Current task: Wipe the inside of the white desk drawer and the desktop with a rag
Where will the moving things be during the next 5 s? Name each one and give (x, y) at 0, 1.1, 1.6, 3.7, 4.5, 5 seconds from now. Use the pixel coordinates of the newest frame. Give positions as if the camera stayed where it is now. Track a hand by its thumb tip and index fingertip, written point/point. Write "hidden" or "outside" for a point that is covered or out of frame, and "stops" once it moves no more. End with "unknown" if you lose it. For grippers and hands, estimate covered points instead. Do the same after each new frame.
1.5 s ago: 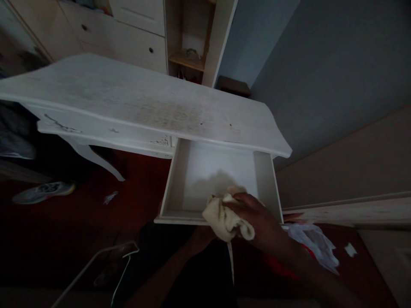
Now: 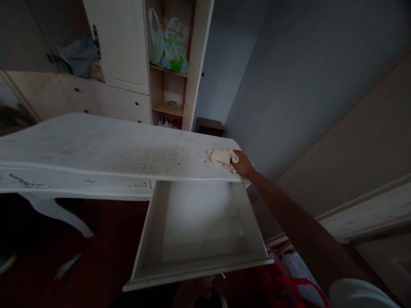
cream rag: (224, 158) (227, 157) (227, 158) (224, 159) (224, 168) (211, 182)
white desk drawer: (199, 231) (201, 224) (203, 216) (201, 188) stops
left hand: (214, 270)/(214, 281) (204, 273)/(212, 289) (205, 251)/(214, 268) (179, 177)/(180, 176) (146, 156)/(143, 155) (146, 156)/(144, 156)
right hand: (231, 161)/(230, 153) (233, 160)/(236, 152) (233, 161)/(235, 153) (225, 170)/(232, 154) (229, 176)/(233, 166) unknown

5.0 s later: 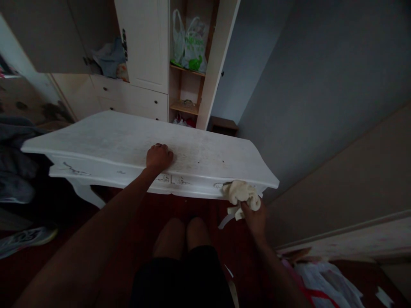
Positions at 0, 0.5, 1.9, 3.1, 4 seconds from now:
cream rag: (228, 180) (214, 193) (211, 204) (217, 206) (171, 200)

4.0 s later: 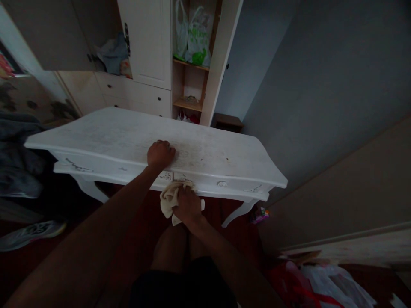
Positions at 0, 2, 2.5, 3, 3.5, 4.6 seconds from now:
cream rag: (173, 198) (237, 153) stops
right hand: (174, 206)/(178, 191) (274, 153)/(271, 161) (281, 152)/(275, 159) (276, 156)/(273, 157) (269, 154)/(267, 158) (275, 152)/(271, 162)

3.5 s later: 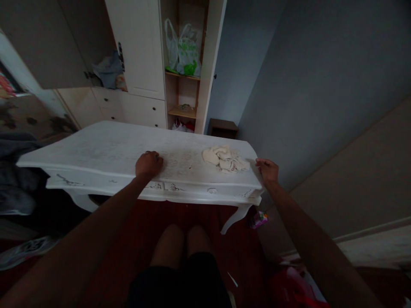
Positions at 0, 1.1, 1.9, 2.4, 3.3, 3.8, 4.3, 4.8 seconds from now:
white desk drawer: (212, 191) (212, 191) (212, 191) (212, 191) (212, 195) (213, 208) (211, 228) (208, 234)
right hand: (257, 159)/(256, 163) (262, 157)/(260, 167) (262, 162)/(267, 160) (227, 204)/(227, 201) (210, 195)/(207, 198) (214, 227)/(211, 234) (213, 271)/(209, 280) (211, 280)/(205, 289)

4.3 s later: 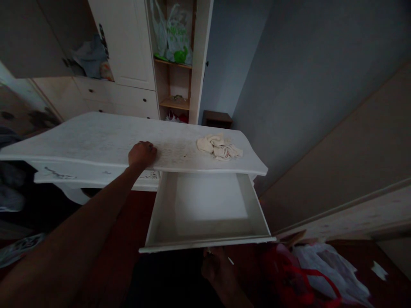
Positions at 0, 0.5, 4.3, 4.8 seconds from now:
cream rag: (218, 147) (218, 147) (183, 214) (182, 217)
left hand: (153, 148)/(152, 148) (153, 148)/(153, 148) (190, 181)/(178, 174) (198, 189)/(187, 175)
right hand: (209, 248)/(206, 257) (208, 255)/(203, 264) unknown

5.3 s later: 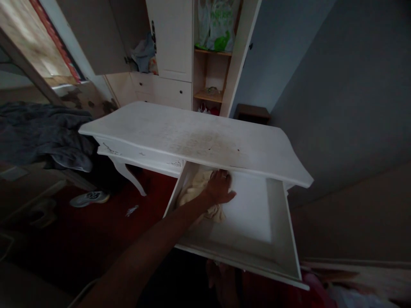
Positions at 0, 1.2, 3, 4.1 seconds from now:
cream rag: (202, 195) (228, 189) (223, 204) (194, 195)
white desk drawer: (234, 218) (213, 212) (214, 210) (224, 213)
left hand: (235, 194)/(230, 178) (263, 207)/(266, 199) (265, 254)/(266, 260) (206, 228)/(204, 229)
right hand: (210, 254)/(207, 253) (209, 249)/(205, 252) (215, 257)/(202, 259) (217, 258)/(204, 263)

